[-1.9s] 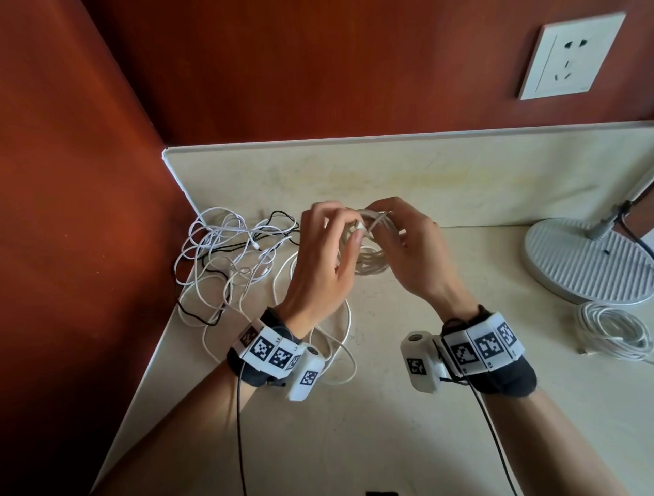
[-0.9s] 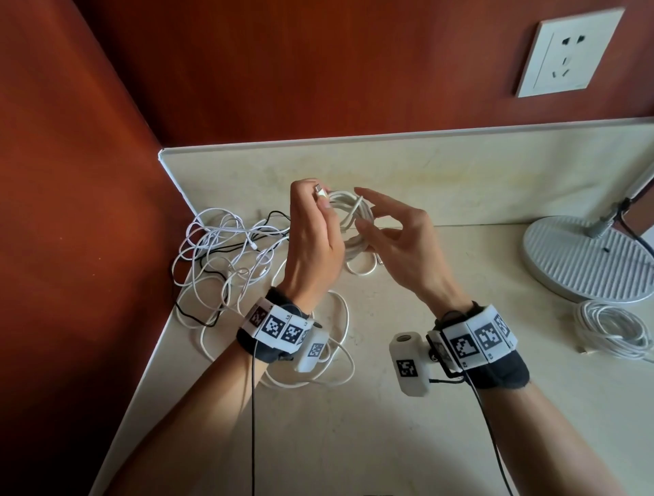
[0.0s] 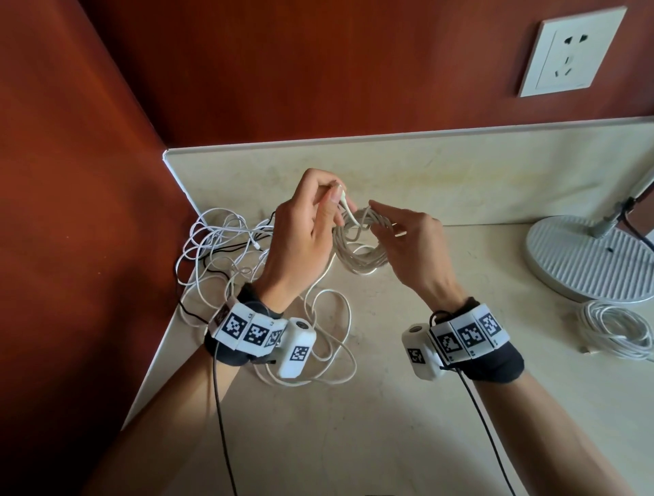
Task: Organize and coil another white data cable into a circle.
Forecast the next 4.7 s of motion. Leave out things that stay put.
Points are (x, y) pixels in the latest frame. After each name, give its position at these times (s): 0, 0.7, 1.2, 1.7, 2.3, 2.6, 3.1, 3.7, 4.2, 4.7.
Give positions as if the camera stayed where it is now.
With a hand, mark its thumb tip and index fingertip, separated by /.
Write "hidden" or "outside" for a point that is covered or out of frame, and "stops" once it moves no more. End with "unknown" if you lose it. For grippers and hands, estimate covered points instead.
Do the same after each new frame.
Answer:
coiled white data cable: (361, 240) (349, 258) (339, 258) (344, 252) (336, 254) (336, 251) (340, 248) (337, 258) stops
left hand: (332, 186)/(336, 196) (343, 241)/(350, 244) (341, 257)/(347, 249) (346, 268)/(338, 238) (325, 262)/(327, 231) (322, 246)/(315, 222) (328, 242)/(319, 221) (336, 234)/(343, 195) (332, 213)/(330, 208) (322, 205)/(322, 202)
right hand: (376, 226)/(371, 201) (364, 241)/(352, 220) (352, 239)/(339, 218) (359, 232)/(347, 215) (339, 251)/(337, 217) (332, 251)/(339, 217) (339, 241)/(350, 215) (341, 245)/(344, 221) (341, 251)/(339, 215) (341, 239)/(339, 193)

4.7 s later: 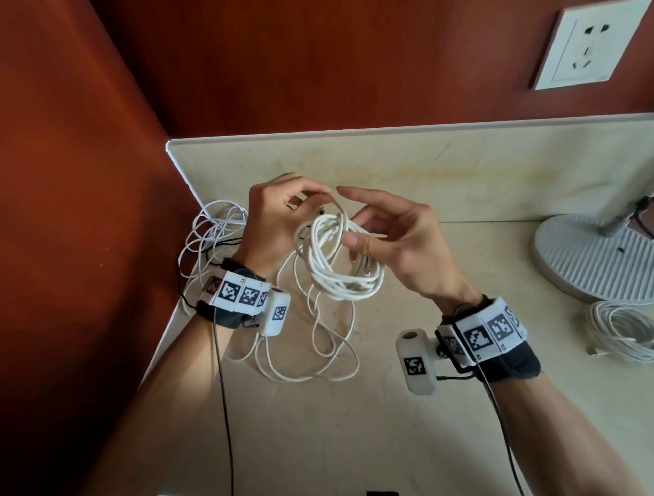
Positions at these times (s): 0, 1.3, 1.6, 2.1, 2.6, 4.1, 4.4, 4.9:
coiled white data cable: (343, 257) (346, 240) (351, 240) (336, 240) (342, 238) (331, 226) (325, 219) (354, 217)
left hand: (328, 199)/(328, 197) (340, 227)/(356, 225) (325, 255)/(352, 229) (322, 221)/(330, 223) (329, 216)/(339, 210) (348, 203)/(339, 197) (345, 197)/(336, 190) (284, 186)/(297, 187)
right hand: (347, 235)/(346, 188) (350, 223)/(351, 199) (357, 222)/(352, 198) (335, 240)/(342, 200) (349, 224)/(350, 201) (350, 202)/(353, 201) (343, 206)/(347, 200) (366, 199)/(373, 200)

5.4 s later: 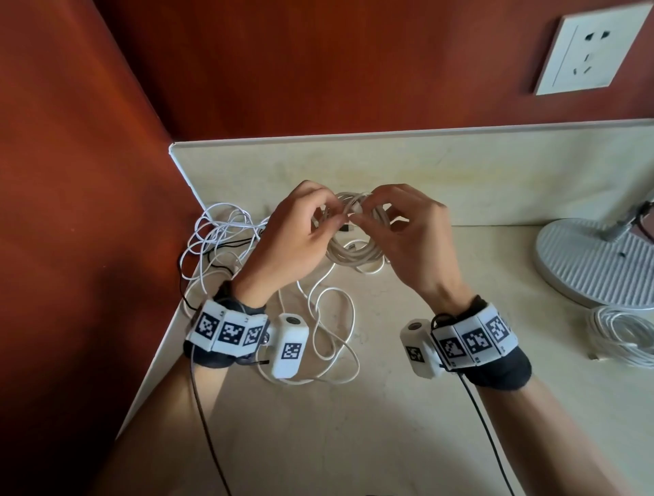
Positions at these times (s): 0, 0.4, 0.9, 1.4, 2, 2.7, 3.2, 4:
coiled white data cable: (356, 230) (349, 230) (347, 231) (348, 231) (348, 238) (356, 240) (373, 244) (411, 267)
left hand: (340, 214)/(341, 219) (343, 219)/(334, 218) (344, 219)/(329, 222) (332, 219)/(339, 222) (341, 222)/(344, 216) (323, 217)/(322, 217) (352, 227)/(351, 223) (398, 215)/(398, 223)
right hand: (355, 215)/(365, 213) (349, 223)/(360, 218) (351, 225)/(358, 220) (357, 225)/(357, 221) (356, 229)/(358, 225) (357, 227)/(360, 221) (374, 221)/(370, 212) (416, 229)/(403, 235)

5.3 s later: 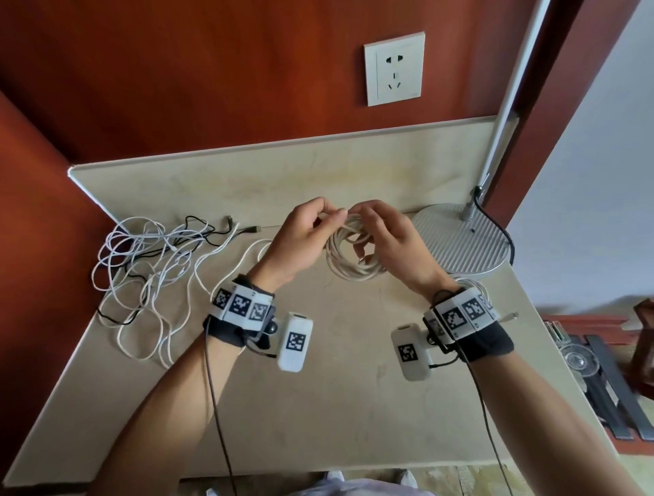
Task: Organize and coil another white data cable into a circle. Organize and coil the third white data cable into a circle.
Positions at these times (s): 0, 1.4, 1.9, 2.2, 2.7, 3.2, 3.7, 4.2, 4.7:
coiled white data cable: (355, 248) (406, 293) stops
loose white data cable: (209, 281) (209, 281) (209, 281) (209, 281) (209, 281) (244, 294) (260, 195) (243, 203) (272, 188)
left hand: (344, 212)/(339, 226) (393, 276)/(387, 275) (386, 271)/(379, 280) (345, 262)/(344, 265) (235, 306)/(224, 292) (233, 308)/(240, 292) (259, 210)/(263, 208) (246, 177)/(264, 168) (301, 241)/(257, 171)
right hand: (366, 209)/(353, 218) (405, 273)/(405, 267) (397, 262)/(399, 254) (364, 241)/(358, 237) (277, 253)/(275, 247) (287, 258)/(286, 254) (304, 206)/(311, 210) (260, 232)/(264, 216) (300, 180)/(295, 188)

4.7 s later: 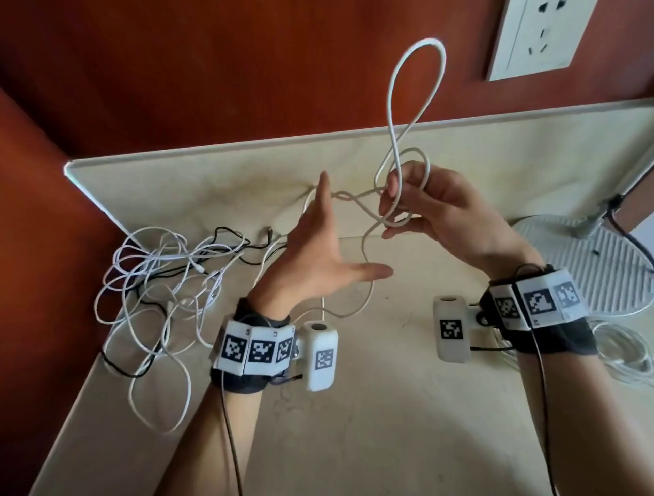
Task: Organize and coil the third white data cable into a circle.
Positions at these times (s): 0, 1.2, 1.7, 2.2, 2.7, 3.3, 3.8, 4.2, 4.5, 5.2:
loose white data cable: (388, 199) (379, 261) (360, 235) (355, 224) (365, 232) (372, 250) (383, 245) (378, 248) (372, 250) (360, 235)
left hand: (391, 271)/(325, 172) (354, 231)/(345, 245) (303, 175)/(319, 191) (325, 164)/(345, 164) (277, 183)/(290, 159) (344, 192)/(353, 197) (358, 182)/(357, 186) (362, 229)/(356, 236) (356, 208)/(348, 191) (356, 200)/(337, 180)
right hand: (396, 186)/(389, 197) (396, 195)/(392, 210) (389, 163)/(381, 178) (384, 199)/(384, 146) (398, 176)/(401, 234) (355, 247)/(347, 185) (370, 213)/(366, 191) (399, 161)/(385, 202) (384, 183)/(379, 213) (358, 197)/(361, 169)

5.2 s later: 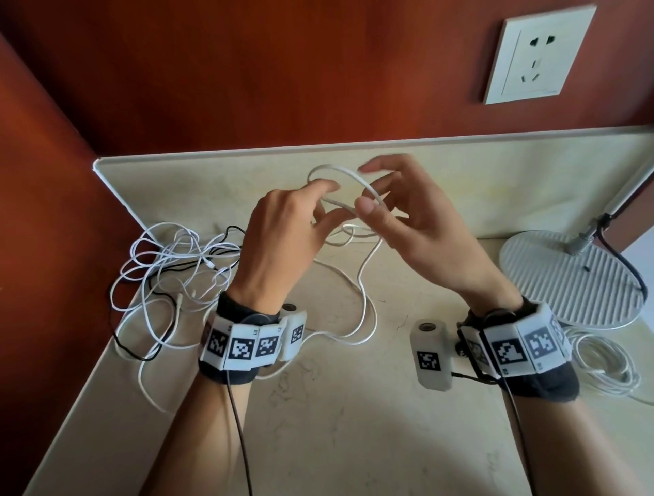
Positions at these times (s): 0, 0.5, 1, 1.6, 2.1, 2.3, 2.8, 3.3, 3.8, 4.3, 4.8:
loose white data cable: (356, 233) (351, 232) (347, 232) (360, 226) (356, 239) (355, 237) (350, 233) (352, 237) (353, 251) (350, 251) (353, 237)
left hand: (357, 206)/(341, 187) (340, 219)/(343, 201) (313, 184)/(321, 200) (364, 183)/(344, 133) (328, 215)/(352, 206) (351, 204)/(346, 174) (307, 179)/(312, 152) (334, 190)/(326, 133) (350, 215)/(345, 173) (347, 203)/(348, 192) (333, 200)/(345, 173)
right hand: (359, 203)/(363, 178) (369, 197)/(366, 210) (380, 185)/(372, 195) (383, 179)/(371, 190) (372, 222)/(357, 184) (384, 220)/(368, 189) (384, 178)/(385, 157) (374, 195)/(371, 195) (364, 217)/(348, 244) (347, 192)/(380, 232) (436, 157)/(373, 175)

